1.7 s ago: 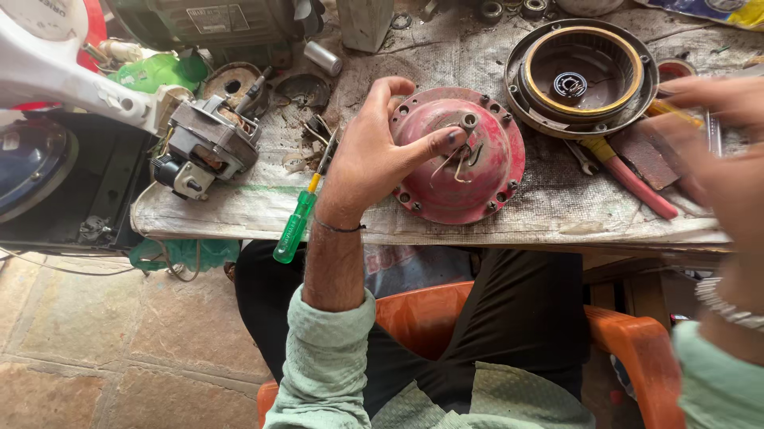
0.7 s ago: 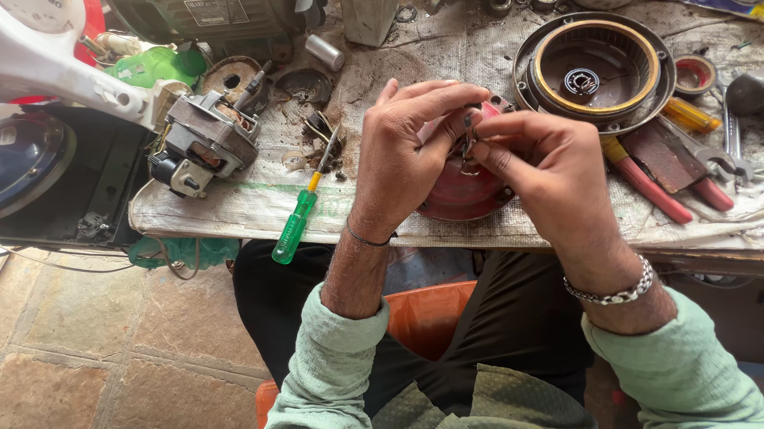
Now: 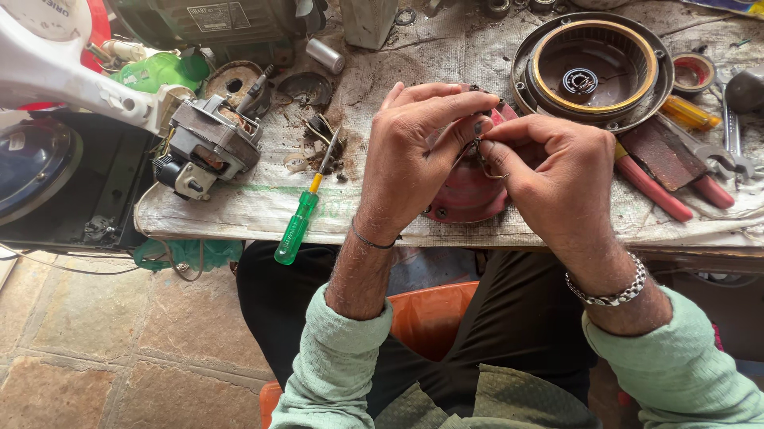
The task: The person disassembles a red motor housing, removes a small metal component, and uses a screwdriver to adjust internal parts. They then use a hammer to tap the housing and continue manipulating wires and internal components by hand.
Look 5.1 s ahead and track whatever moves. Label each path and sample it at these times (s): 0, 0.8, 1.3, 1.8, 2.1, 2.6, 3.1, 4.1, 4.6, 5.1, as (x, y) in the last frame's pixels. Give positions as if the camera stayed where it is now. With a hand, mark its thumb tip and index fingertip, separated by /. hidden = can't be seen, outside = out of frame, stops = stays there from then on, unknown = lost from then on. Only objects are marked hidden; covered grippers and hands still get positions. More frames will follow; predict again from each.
left hand: (482, 124)/(493, 103) (481, 125)/(491, 103) (473, 132)/(493, 103) (467, 132)/(487, 105) (468, 132)/(488, 103) (469, 140)/(490, 104) (465, 138)/(481, 106) stops
right hand: (488, 141)/(488, 131) (483, 163)/(481, 138) (485, 165)/(486, 142) (486, 156)/(488, 134) (486, 164)/(489, 143) (491, 146)/(496, 132) (481, 155)/(489, 144) (480, 146)/(483, 128) (483, 147)/(510, 91) (486, 148)/(528, 78)

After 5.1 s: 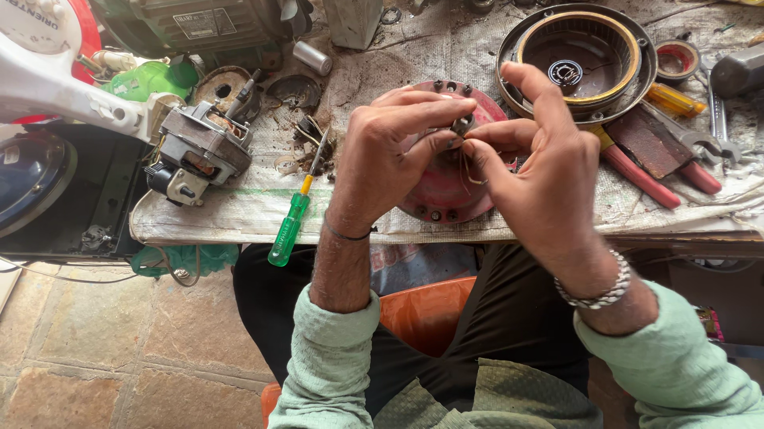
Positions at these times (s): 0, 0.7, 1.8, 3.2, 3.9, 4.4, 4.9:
left hand: (451, 138)/(465, 104) (459, 118)/(465, 85) (457, 130)/(466, 98) (451, 133)/(454, 115) (432, 124)/(423, 117) (415, 130)/(417, 106) (433, 127)/(433, 99)
right hand: (472, 143)/(509, 73) (468, 124)/(518, 54) (470, 135)/(531, 60) (458, 148)/(538, 75) (449, 148)/(493, 82) (444, 138)/(455, 78) (446, 141)/(461, 101)

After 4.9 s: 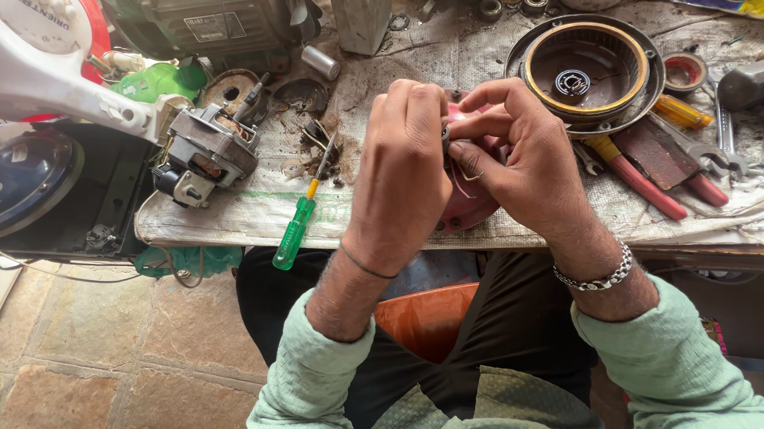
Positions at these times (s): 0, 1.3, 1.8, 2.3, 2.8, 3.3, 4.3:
left hand: (441, 135)/(442, 107) (456, 133)/(453, 142) (461, 122)/(452, 126) (468, 133)/(474, 114) (459, 135)/(479, 106) (446, 127)/(458, 102) (446, 151)/(447, 144)
right hand: (454, 148)/(469, 108) (471, 153)/(457, 132) (469, 150)/(458, 133) (504, 198)/(495, 164) (499, 130)/(505, 115) (480, 139)/(485, 120) (459, 162)/(461, 146)

